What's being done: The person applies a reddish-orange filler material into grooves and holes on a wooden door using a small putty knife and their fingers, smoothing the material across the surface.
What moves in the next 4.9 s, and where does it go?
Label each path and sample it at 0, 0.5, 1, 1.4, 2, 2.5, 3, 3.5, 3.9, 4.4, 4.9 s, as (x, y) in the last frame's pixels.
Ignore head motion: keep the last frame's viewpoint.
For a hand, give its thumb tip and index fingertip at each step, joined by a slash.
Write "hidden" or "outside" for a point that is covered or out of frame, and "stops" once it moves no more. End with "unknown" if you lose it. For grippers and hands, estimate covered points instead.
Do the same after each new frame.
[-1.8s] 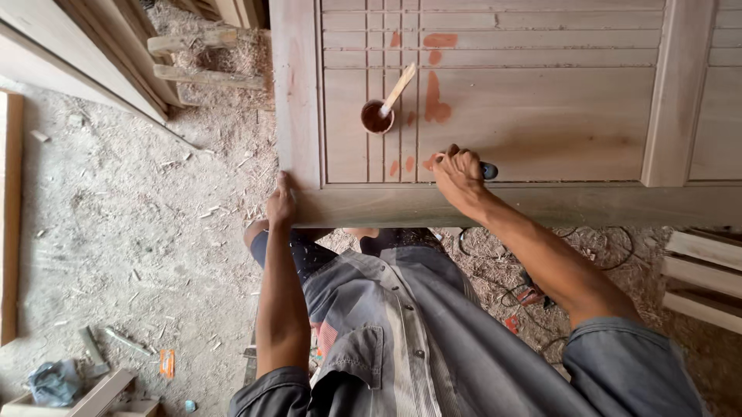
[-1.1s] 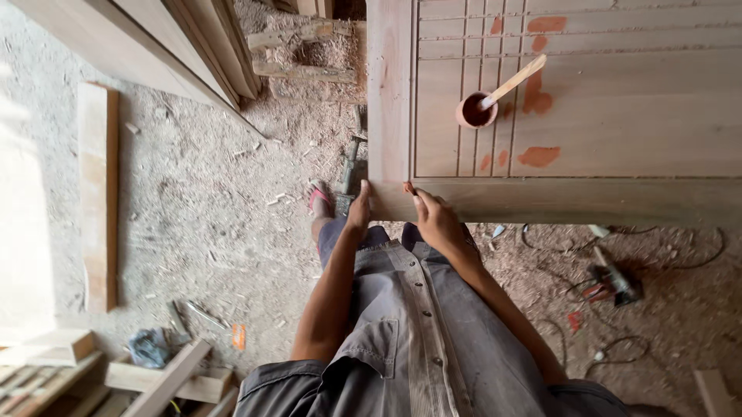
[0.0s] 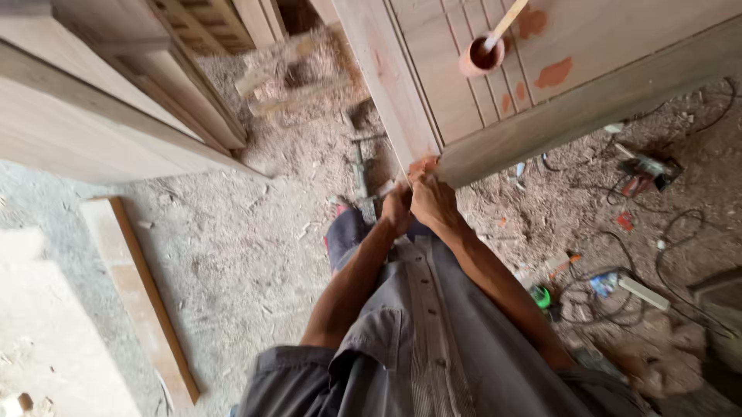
putty knife with blue and black handle: (431, 185) (443, 174) (481, 179) (438, 176) (468, 197) (462, 156) (414, 17) outside outside outside outside
left hand: (400, 182)/(421, 178) (399, 179)/(421, 180) (420, 200)/(423, 185) (422, 189)/(425, 178) (415, 196)/(419, 184) (395, 164)/(391, 163) (375, 57)/(354, 30) (392, 99)/(375, 105) (387, 90)/(366, 88) (386, 96)/(368, 95) (386, 99)/(365, 99)
right hand: (419, 190)/(425, 175) (427, 173)/(419, 166) (462, 168)/(457, 164) (422, 167)/(431, 157) (448, 182)/(456, 182) (459, 132)/(443, 137) outside/(404, 5) outside outside outside outside

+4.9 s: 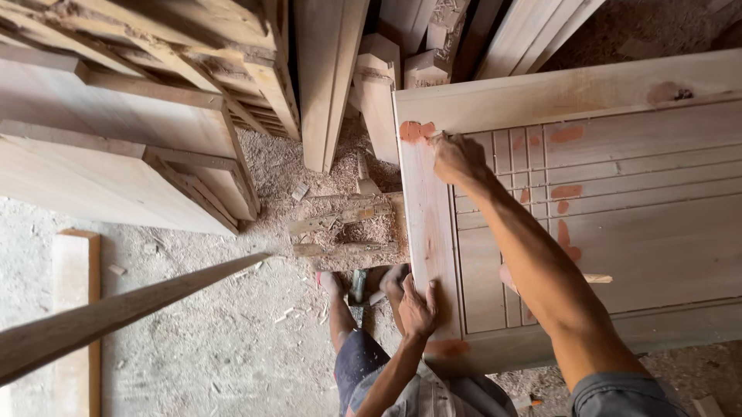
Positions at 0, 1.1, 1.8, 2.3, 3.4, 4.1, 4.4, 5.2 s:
putty knife with blue and black handle: (452, 151) (472, 118) (422, 120) (514, 160) (634, 154) (650, 278) (686, 260) outside
left hand: (429, 284)/(408, 274) (435, 282)/(411, 270) (434, 282)/(413, 275) (434, 270)/(404, 264) (419, 274)/(396, 285) (407, 266)/(374, 278) (502, 301)/(494, 298) (723, 169)/(720, 148)
right hand: (453, 157)/(443, 147) (464, 122)/(442, 127) (404, 139)/(411, 138) (488, 146)/(484, 152) (646, 126)/(628, 135) (647, 255)/(634, 265) (692, 242)/(677, 244) outside

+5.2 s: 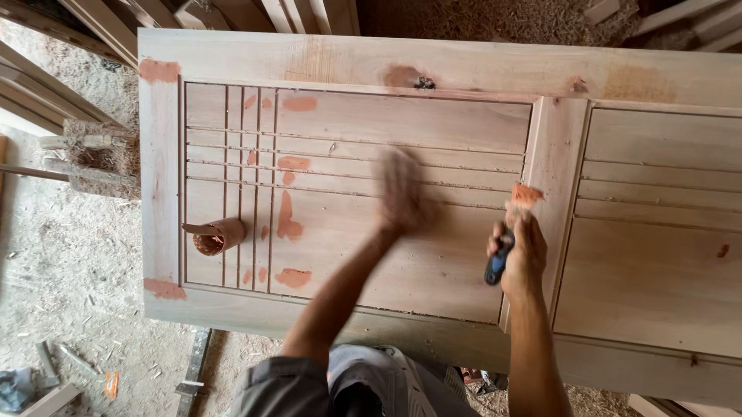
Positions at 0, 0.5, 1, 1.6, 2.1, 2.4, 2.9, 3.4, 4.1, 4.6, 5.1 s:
putty knife with blue and black handle: (509, 235) (447, 183) (435, 160) (434, 193) (437, 203) (437, 206) (436, 227) (456, 266) (637, 385) (677, 353) (633, 318)
left hand: (440, 190)/(413, 162) (356, 219)/(336, 193) (388, 250)/(375, 223) (386, 252)/(369, 223) (390, 254)/(370, 223) (390, 255)/(370, 223) (391, 259)/(371, 221) (386, 259)/(366, 218) (503, 185)/(523, 158) (541, 244)/(562, 220) (533, 318)/(549, 289)
right hand: (522, 214)/(506, 216) (421, 182)/(411, 163) (417, 162)/(415, 162) (418, 189)/(404, 181) (417, 198)/(402, 194) (419, 208)/(413, 201) (412, 221)/(402, 211) (427, 251)/(423, 237) (647, 369)/(644, 346) (694, 334)/(682, 311) (649, 301)/(622, 295)

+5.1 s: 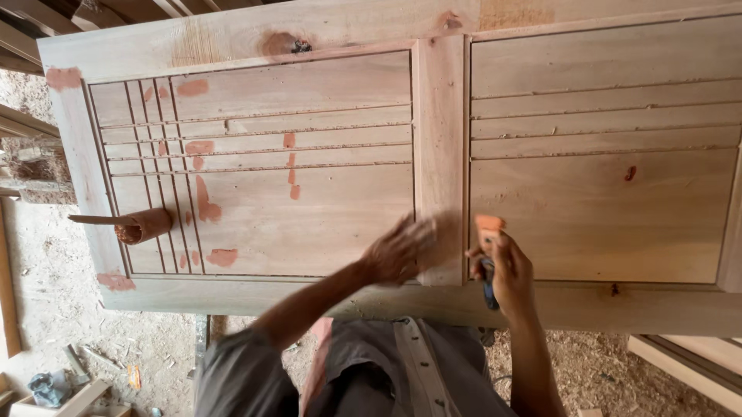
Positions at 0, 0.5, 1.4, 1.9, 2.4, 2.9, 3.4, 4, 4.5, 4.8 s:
putty knife with blue and black handle: (488, 262) (428, 186) (416, 192) (425, 219) (425, 201) (421, 178) (415, 189) (415, 161) (411, 156) (414, 154)
left hand: (421, 277)/(436, 246) (352, 214)/(340, 188) stops
right hand: (498, 243)/(481, 241) (400, 182)/(400, 167) (400, 176)/(394, 171) (408, 197)/(409, 200) (394, 188)/(400, 192) (413, 165)/(412, 148) (392, 169)/(403, 153) (400, 152)/(401, 146) (397, 142)/(395, 139) (405, 138)/(399, 136)

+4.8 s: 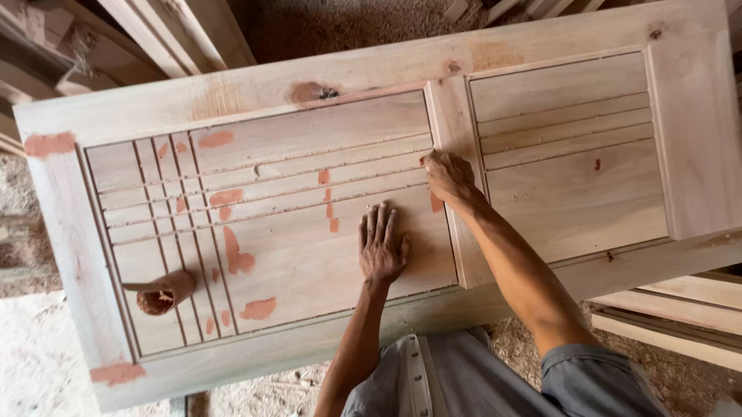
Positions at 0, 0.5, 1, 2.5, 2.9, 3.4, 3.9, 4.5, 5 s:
putty knife with blue and black handle: (445, 175) (444, 177) (375, 107) (381, 71) (382, 76) (387, 71) (342, 71) (345, 83) (366, 84)
left hand: (405, 234)/(391, 208) (402, 232)/(392, 212) (299, 194)/(284, 180) (300, 197)/(283, 181) (298, 197)/(282, 181) (297, 197)/(281, 181) (293, 198)/(279, 184) stops
right hand: (437, 162)/(428, 162) (424, 173)/(412, 160) (363, 105)/(361, 85) (363, 82)/(355, 90) (361, 82)/(353, 89) (379, 73)/(373, 79) (330, 90)/(341, 91) (339, 93)/(350, 93) (339, 82)/(345, 77)

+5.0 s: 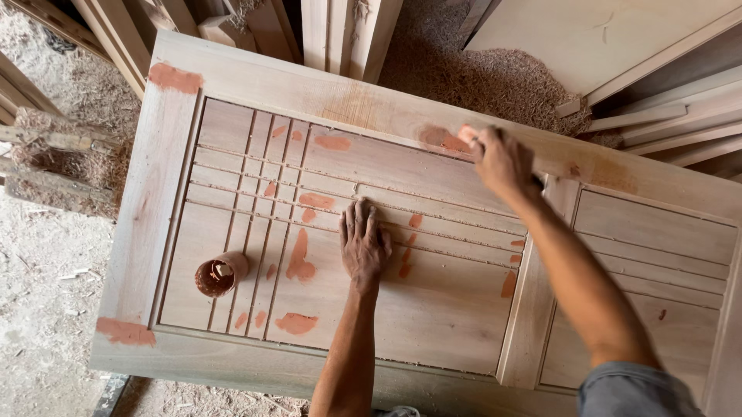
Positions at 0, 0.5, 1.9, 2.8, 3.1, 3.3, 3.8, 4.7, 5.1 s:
putty knife with blue and black handle: (501, 158) (469, 171) (520, 168) (567, 191) (575, 197) (573, 199) (584, 194) (621, 193) (605, 200)
left hand: (379, 226)/(371, 207) (381, 227)/(372, 207) (383, 226)/(374, 207) (387, 229)/(383, 210) (389, 229)/(384, 211) (389, 231)/(383, 213) (391, 230)/(385, 213) stops
right hand: (476, 142)/(484, 141) (462, 169)/(465, 158) (487, 159)/(489, 160) (564, 194)/(574, 172) (577, 211)/(565, 201) (570, 210)/(564, 195) (579, 200)/(572, 202) (612, 200)/(593, 190) (606, 191)/(592, 187)

